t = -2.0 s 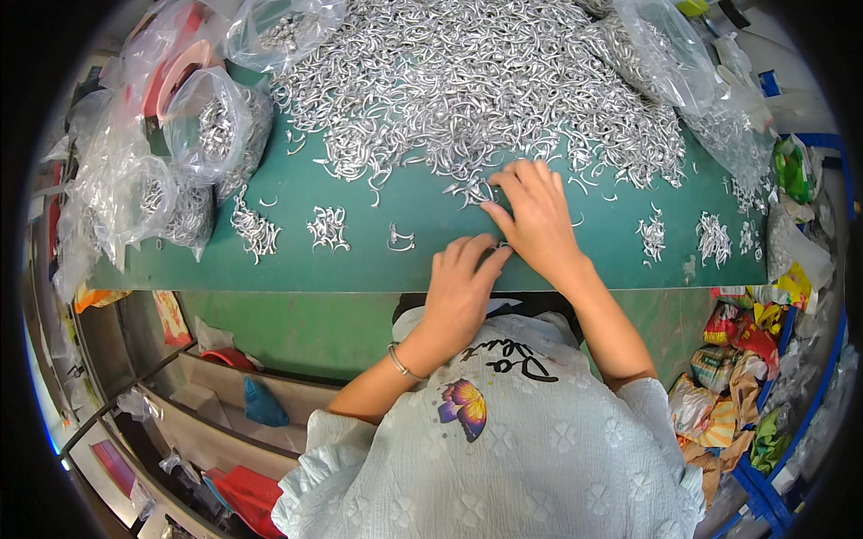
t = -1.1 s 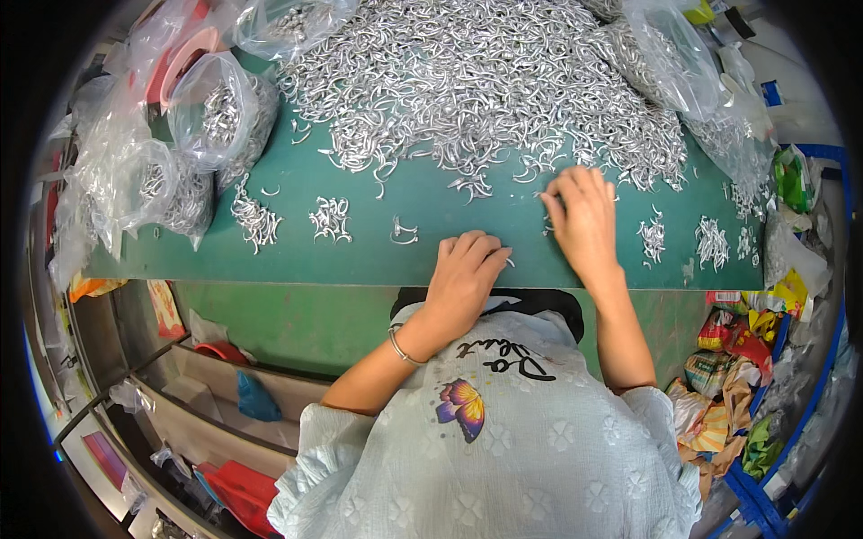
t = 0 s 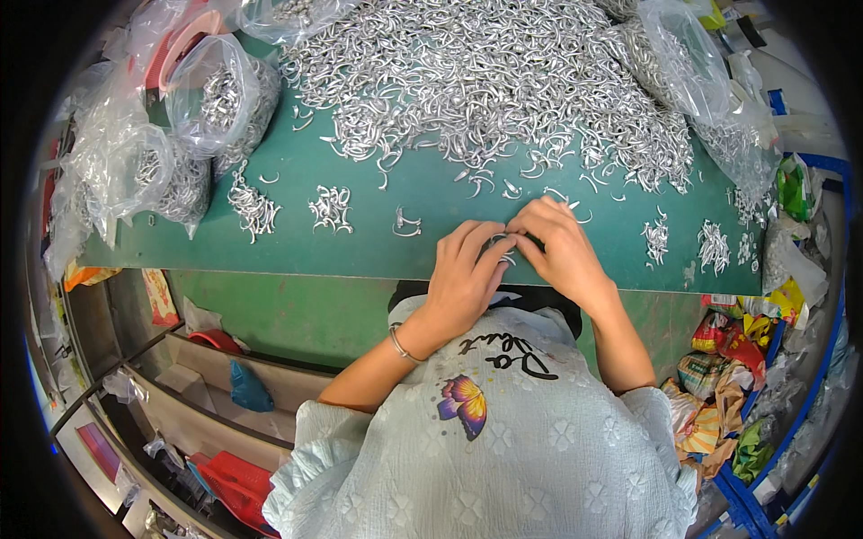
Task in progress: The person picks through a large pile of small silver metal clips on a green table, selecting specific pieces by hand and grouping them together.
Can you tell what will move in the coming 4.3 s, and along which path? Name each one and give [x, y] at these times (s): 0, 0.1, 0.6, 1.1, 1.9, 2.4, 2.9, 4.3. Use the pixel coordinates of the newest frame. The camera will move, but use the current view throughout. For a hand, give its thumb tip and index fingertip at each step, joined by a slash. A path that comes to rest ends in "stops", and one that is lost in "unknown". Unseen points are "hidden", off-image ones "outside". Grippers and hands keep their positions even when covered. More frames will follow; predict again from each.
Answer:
left hand: [503, 265]/[513, 242] [503, 264]/[515, 239] [500, 268]/[513, 249] [494, 270]/[509, 250] [505, 275]/[522, 259] [516, 277]/[533, 255] stops
right hand: [517, 231]/[519, 226] [521, 221]/[522, 210] [502, 191]/[508, 176] [503, 220]/[513, 176] [573, 193]/[576, 179] [547, 259]/[549, 252] [580, 232]/[588, 225] [571, 176]/[574, 172]

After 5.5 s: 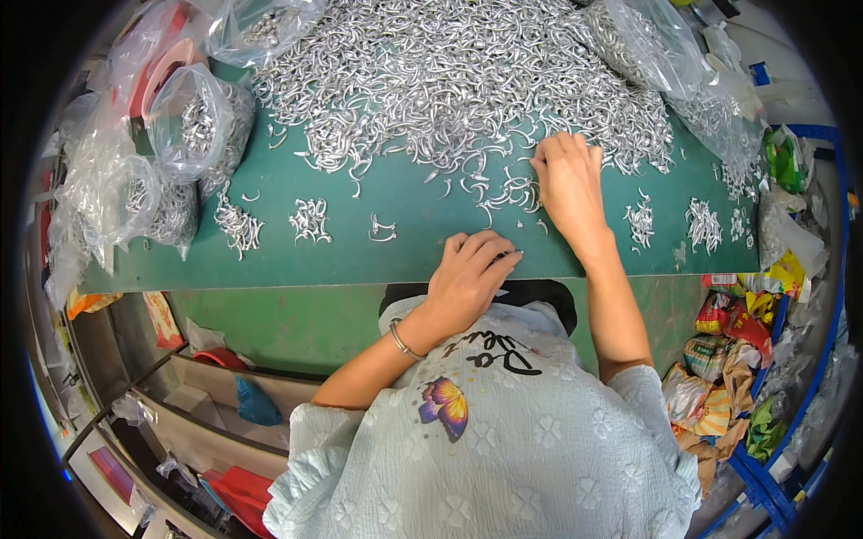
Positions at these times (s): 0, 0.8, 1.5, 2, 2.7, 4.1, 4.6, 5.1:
left hand: [501, 274]/[517, 253] [488, 270]/[497, 247] [491, 278]/[510, 254] [489, 277]/[507, 258] [501, 263]/[517, 238] [491, 269]/[509, 245] [485, 272]/[504, 252] [485, 270]/[503, 253]
right hand: [534, 162]/[539, 157] [505, 228]/[502, 209] [513, 220]/[513, 210] [542, 184]/[549, 168] [565, 201]/[567, 181] [553, 175]/[561, 162] [464, 200]/[455, 173] [509, 157]/[509, 143]

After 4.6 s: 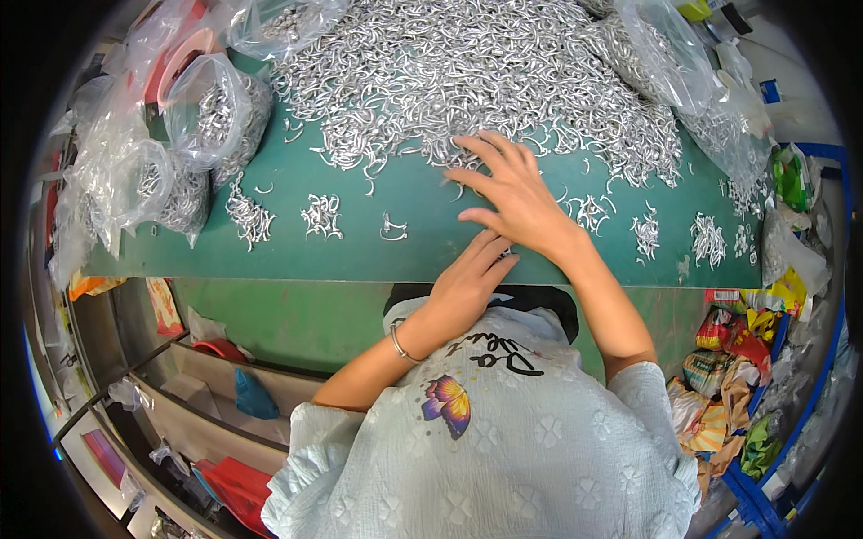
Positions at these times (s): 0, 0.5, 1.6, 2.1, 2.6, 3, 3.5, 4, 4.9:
small bunch of silver clips: [506, 252] [506, 252] [506, 252] [506, 252] [506, 252] [506, 252] [481, 248] stops
left hand: [491, 277]/[511, 258] [491, 275]/[510, 258] [485, 275]/[500, 258] [486, 274]/[500, 259] [486, 275]/[499, 263] [487, 275]/[499, 263] [483, 266]/[480, 247] [489, 267]/[501, 243] [486, 269]/[493, 247]
right hand: [474, 205]/[466, 178] [520, 164]/[521, 151] [512, 167]/[516, 157] [492, 170]/[497, 157] [498, 190]/[502, 183] [539, 176]/[540, 173] [507, 230]/[509, 225] [556, 199]/[556, 184] [507, 176]/[510, 174]

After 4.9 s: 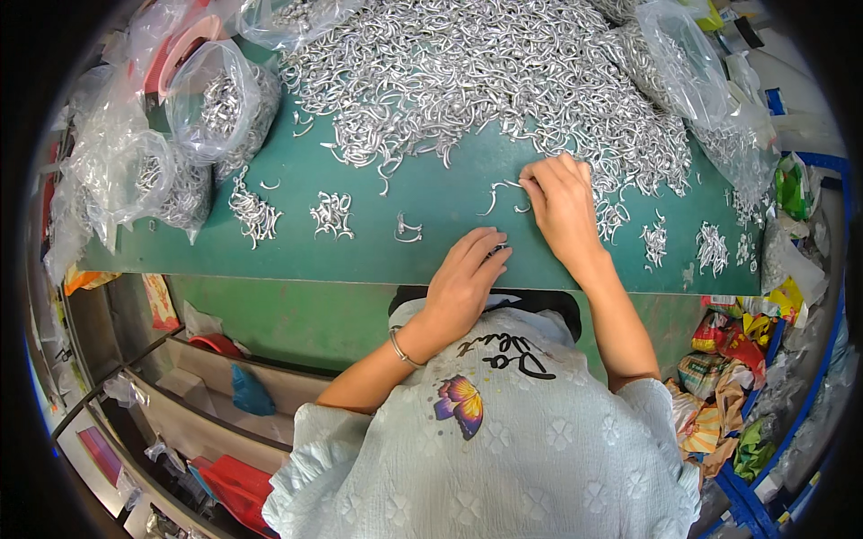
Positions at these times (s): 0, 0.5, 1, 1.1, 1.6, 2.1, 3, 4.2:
right hand: [523, 179]/[527, 177] [502, 201]/[503, 186] [530, 172]/[526, 160] [542, 173]/[541, 157] [549, 197]/[549, 185] [503, 182]/[510, 173] [514, 186]/[524, 184] [515, 162]/[520, 153]

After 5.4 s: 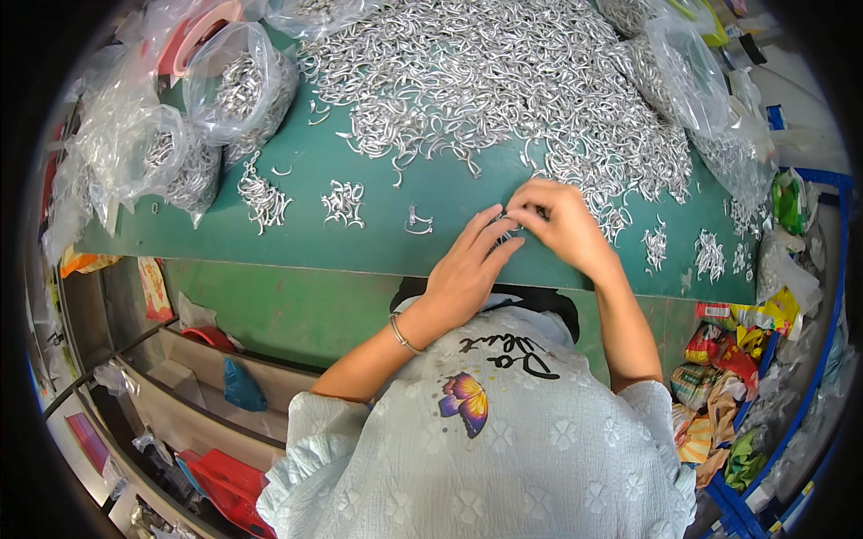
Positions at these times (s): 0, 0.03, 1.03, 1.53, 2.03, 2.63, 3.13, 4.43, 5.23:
small bunch of silver clips: [508, 234] [508, 234] [508, 234] [508, 234] [482, 256] hidden hidden hidden hidden
left hand: [490, 263]/[518, 240] [491, 262]/[519, 238] [494, 265]/[518, 240] [497, 308]/[505, 283] [453, 248]/[507, 265] [415, 251]/[437, 248] [505, 255]/[510, 263] [718, 229]/[720, 223] [524, 250]/[532, 226]
right hand: [512, 204]/[516, 197] [510, 200]/[516, 192] [510, 182]/[515, 173] [528, 216]/[521, 201] [473, 259]/[483, 222] [451, 302]/[457, 296] [540, 280]/[553, 272] [722, 259]/[720, 250] [547, 218]/[556, 203]

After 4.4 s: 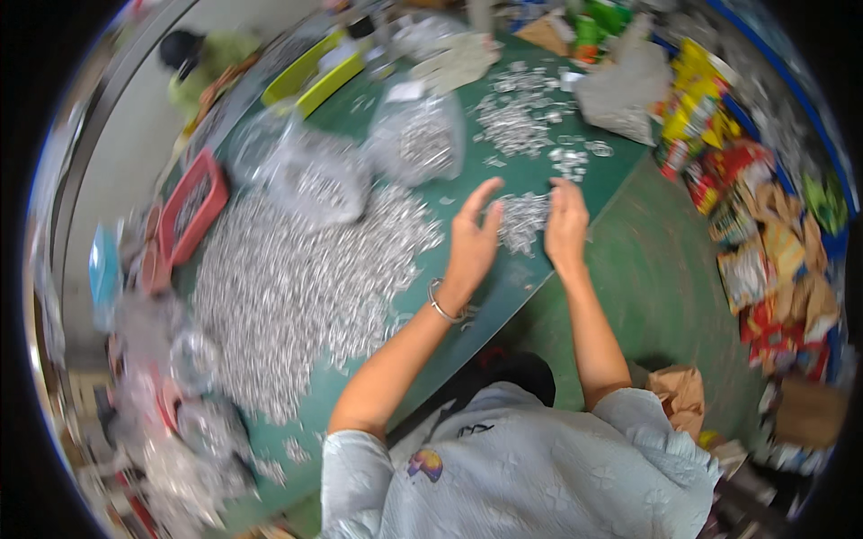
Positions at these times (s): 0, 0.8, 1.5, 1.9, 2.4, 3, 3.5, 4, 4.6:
curved silver clip: hidden [367, 380] [399, 394] [401, 400] [397, 399] [386, 393] [386, 394] [387, 401] [394, 407]
small silver clip: hidden hidden hidden hidden hidden [422, 342] [463, 301] hidden hidden
curved silver clip: hidden hidden hidden hidden hidden hidden hidden [397, 353] [383, 402]
left hand: [495, 203]/[501, 187] [389, 397]/[376, 383] [396, 401]/[389, 391] [397, 405]/[393, 398] [392, 404]/[389, 398] [382, 399]/[377, 392] [381, 400]/[376, 394] [384, 406]/[378, 401] [392, 412]/[381, 402]
right hand: [557, 190]/[554, 182] [381, 367]/[373, 356] [410, 358]/[398, 330] [360, 342]/[348, 328] [417, 345]/[407, 338] [426, 341]/[423, 337] [466, 303]/[464, 299] [402, 347]/[396, 343] [394, 400]/[388, 394]

